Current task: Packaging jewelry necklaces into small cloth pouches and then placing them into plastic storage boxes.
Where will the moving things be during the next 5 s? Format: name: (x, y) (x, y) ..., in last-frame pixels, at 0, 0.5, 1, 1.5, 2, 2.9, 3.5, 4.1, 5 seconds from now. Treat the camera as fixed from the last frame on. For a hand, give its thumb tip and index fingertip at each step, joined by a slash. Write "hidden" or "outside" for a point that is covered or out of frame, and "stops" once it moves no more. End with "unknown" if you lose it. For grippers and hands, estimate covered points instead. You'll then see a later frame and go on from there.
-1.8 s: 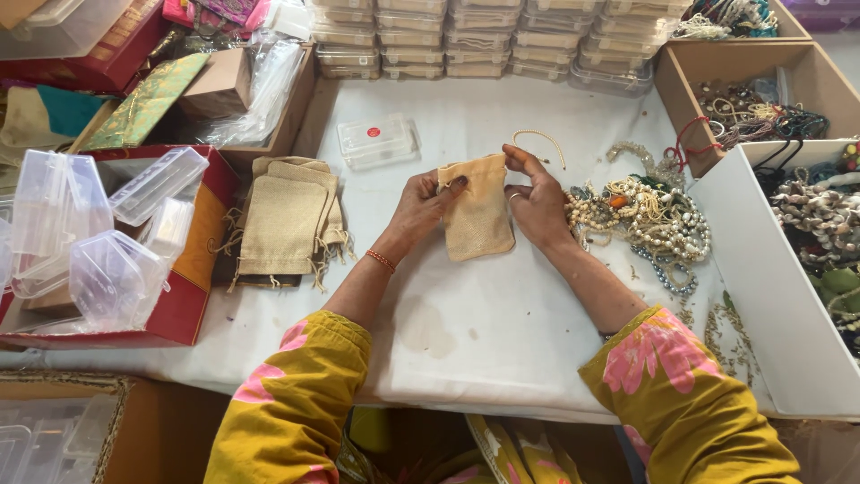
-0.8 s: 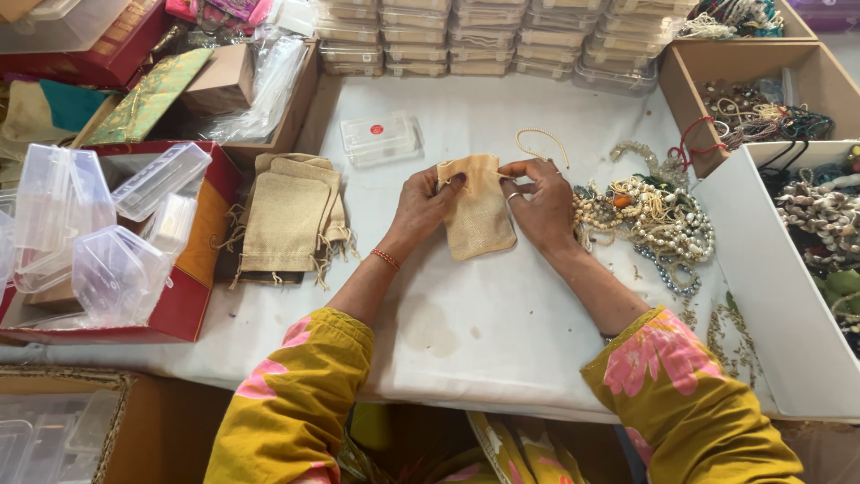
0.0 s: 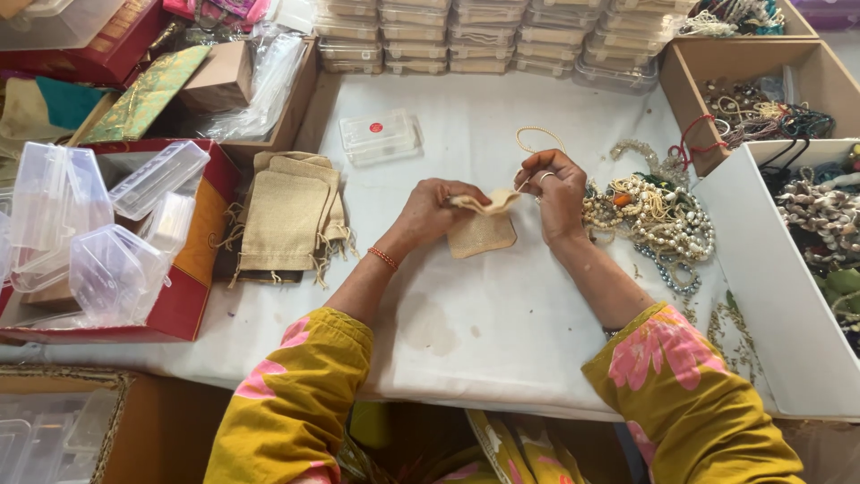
beige cloth drawstring pouch: (481, 223) (493, 219) (468, 186) (469, 199) (476, 190) (471, 188) (467, 193) (469, 185) (470, 183)
clear plastic box with red sticker: (380, 137) (380, 137) (380, 137) (380, 137) (380, 137) (380, 137) (380, 137) (374, 138) (430, 162)
left hand: (475, 214)/(488, 204) (479, 266)/(495, 207) (461, 183)/(461, 172) (471, 186)/(465, 185) (470, 188)/(470, 181) (463, 173)/(464, 172) (466, 178)/(469, 176) (387, 166)/(369, 135) (404, 171)/(388, 141)
right hand: (535, 176)/(525, 166) (530, 181)/(524, 173) (523, 178)/(519, 168) (474, 199)/(479, 177) (505, 170)/(499, 162) (508, 184)/(507, 171) (475, 194)/(487, 160) (486, 178)/(485, 175) (488, 178)/(487, 175)

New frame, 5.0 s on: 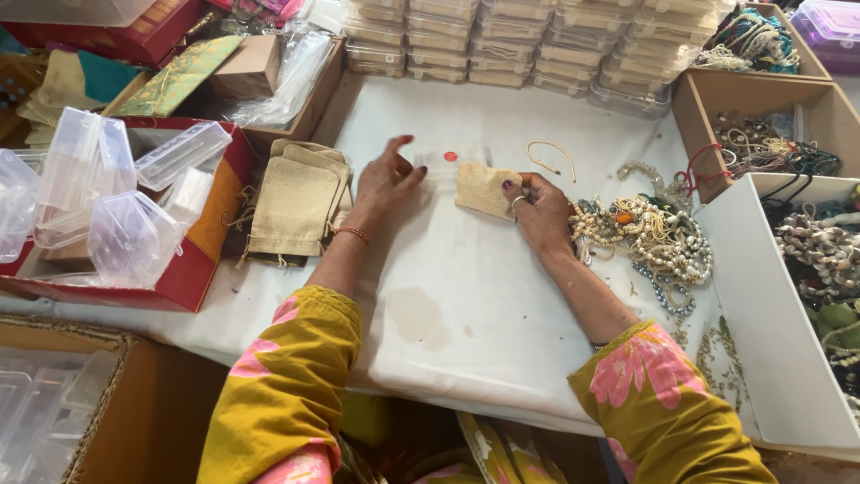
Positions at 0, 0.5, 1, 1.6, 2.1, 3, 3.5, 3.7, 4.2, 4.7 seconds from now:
beige cloth drawstring pouch: (486, 190) (489, 192) (489, 208) (492, 220) (491, 234) (500, 242) (501, 243) (501, 240) (503, 241) (505, 233)
clear plastic box with red sticker: (450, 165) (463, 175) (443, 219) (456, 179) (462, 179) (493, 183) (480, 178) (476, 183) (480, 183) (470, 188)
left hand: (423, 172)/(411, 143) (442, 176)/(423, 159) (448, 186)/(432, 161) (424, 156)/(409, 144) (434, 168)/(420, 146) (487, 202)/(486, 167) (492, 215)/(479, 152) (479, 217)/(471, 161) (475, 222)/(461, 139) (448, 159)/(456, 168)
right hand: (504, 185)/(504, 183) (507, 185)/(507, 183) (507, 185)/(505, 186) (508, 183)/(511, 176) (480, 207)/(504, 169) (517, 177)/(503, 172) (509, 183)/(512, 165) (500, 190)/(517, 160) (498, 191)/(512, 168) (506, 184)/(521, 168)

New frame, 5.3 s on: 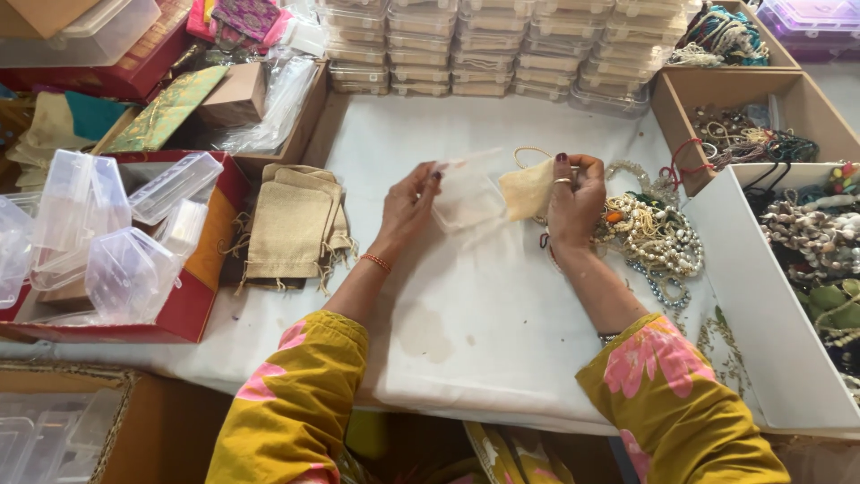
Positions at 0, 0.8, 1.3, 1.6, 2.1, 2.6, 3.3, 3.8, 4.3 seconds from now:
beige cloth drawstring pouch: (529, 190) (487, 223) (472, 224) (472, 223) (479, 219) (480, 218) (467, 224) (480, 223) (482, 222)
clear plastic box with red sticker: (470, 196) (487, 212) (476, 211) (476, 209) (480, 208) (480, 207) (476, 206) (480, 213) (481, 219)
left hand: (438, 174)/(444, 167) (457, 188)/(469, 178) (445, 182)/(454, 179) (449, 182)/(456, 181) (447, 183)/(456, 181) (454, 189)/(458, 182) (453, 185)/(455, 184) (460, 211)/(455, 183) (468, 225)/(465, 191)
right hand: (558, 156)/(562, 161) (499, 191)/(508, 192) (501, 220)/(484, 200) (495, 211)/(487, 192) (533, 189)/(522, 182) (512, 202)/(518, 181) (471, 219)/(476, 206) (511, 182)/(514, 190) (513, 187)/(508, 186)

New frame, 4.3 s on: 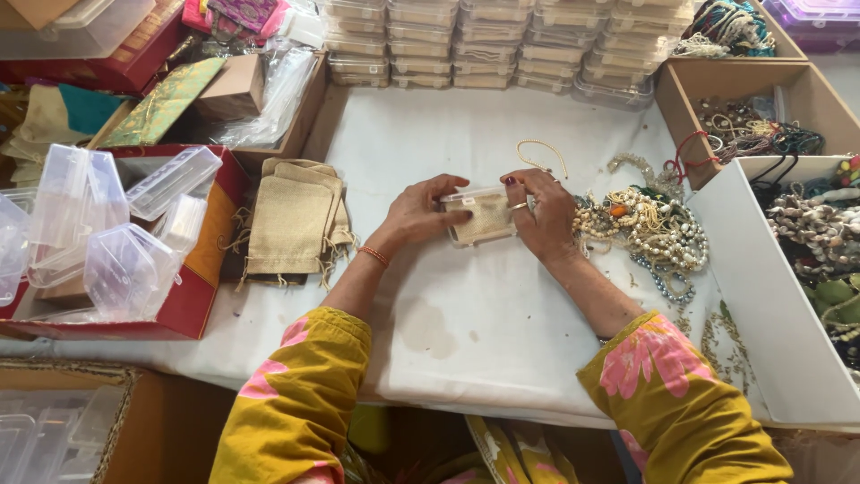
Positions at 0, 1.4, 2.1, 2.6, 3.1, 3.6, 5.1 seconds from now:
beige cloth drawstring pouch: (482, 216) (477, 195) (472, 193) (474, 192) (475, 187) (389, 151) (381, 139)
clear plastic box with red sticker: (481, 214) (477, 192) (472, 191) (474, 189) (475, 186) (389, 150) (381, 139)
left hand: (468, 220)/(464, 185) (460, 185)/(468, 165) (455, 178)/(462, 165) (454, 176)/(455, 149) (441, 169)/(444, 163) (381, 160)/(363, 138) (329, 181)/(326, 162)
right hand: (513, 181)/(508, 180) (491, 195)/(500, 159) (488, 192)/(493, 162) (487, 196)/(494, 164) (493, 201)/(494, 173) (483, 211)/(486, 174) (480, 218)/(480, 203)

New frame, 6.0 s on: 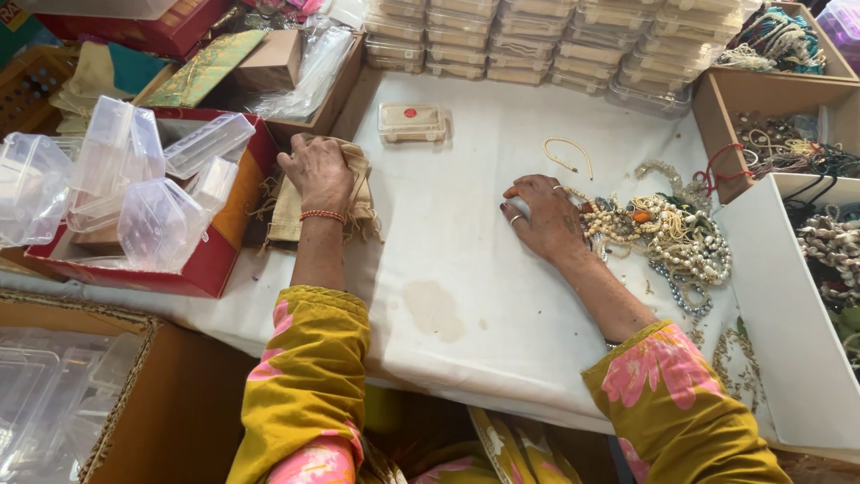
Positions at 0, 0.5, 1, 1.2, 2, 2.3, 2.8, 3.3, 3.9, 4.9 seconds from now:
beige cloth drawstring pouch: (312, 196) (373, 175) (483, 181) (479, 173) (491, 173) (493, 173) (496, 170) (503, 168) (520, 172) (520, 172)
cream and brown bead necklace: (606, 222) (606, 222) (606, 222) (606, 222) (606, 222) (606, 222) (606, 222) (549, 223) (526, 197) (503, 188)
left hand: (338, 166)/(335, 157) (382, 120)/(376, 118) (439, 148)/(435, 140) (432, 141)/(428, 134) (494, 215)/(485, 207) (489, 199)/(482, 198) (489, 205)/(485, 198) (495, 216)/(494, 193) (528, 238)/(529, 195) (486, 160)/(508, 163)
right hand: (507, 211)/(510, 200) (508, 210)/(511, 201) (534, 175)/(518, 183) (516, 186)/(509, 186) (550, 185)/(551, 183) (560, 204)/(570, 195) (508, 222)/(502, 212) (544, 235)/(545, 214) (532, 188)/(526, 181) (495, 205)/(519, 150)

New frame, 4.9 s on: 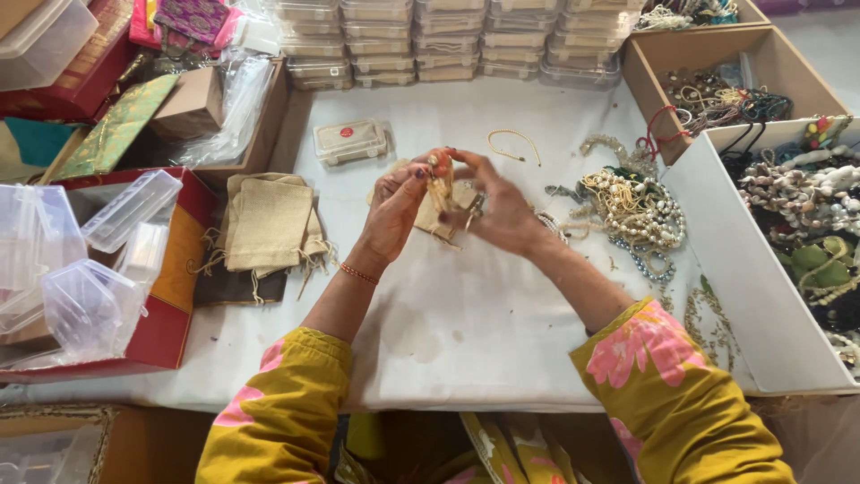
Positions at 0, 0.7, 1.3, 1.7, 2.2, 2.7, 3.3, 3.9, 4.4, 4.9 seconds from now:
beige cloth drawstring pouch: (430, 206) (430, 206) (430, 206) (430, 206) (430, 206) (430, 206) (430, 206) (430, 206) (413, 193) (407, 194)
cream and brown bead necklace: (446, 192) (424, 180) (464, 219) (406, 189) (414, 194) (444, 232) (424, 202) (471, 204) (506, 185) (502, 187)
left hand: (419, 170)/(443, 169) (380, 150)/(398, 142) (475, 212)/(483, 214) (385, 146)/(403, 158) (394, 160)/(411, 150) (447, 183)/(468, 186) (422, 164)/(431, 152) (431, 168)/(441, 161) (454, 219)/(448, 215) (456, 218)/(449, 214)
right hand: (440, 213)/(452, 153) (469, 185)/(467, 171) (471, 181)/(462, 164) (436, 239)/(428, 213) (460, 188)/(460, 179) (451, 206)/(447, 190) (468, 183)/(433, 202) (467, 183)/(457, 177) (503, 167)/(502, 158) (495, 171)/(496, 163)

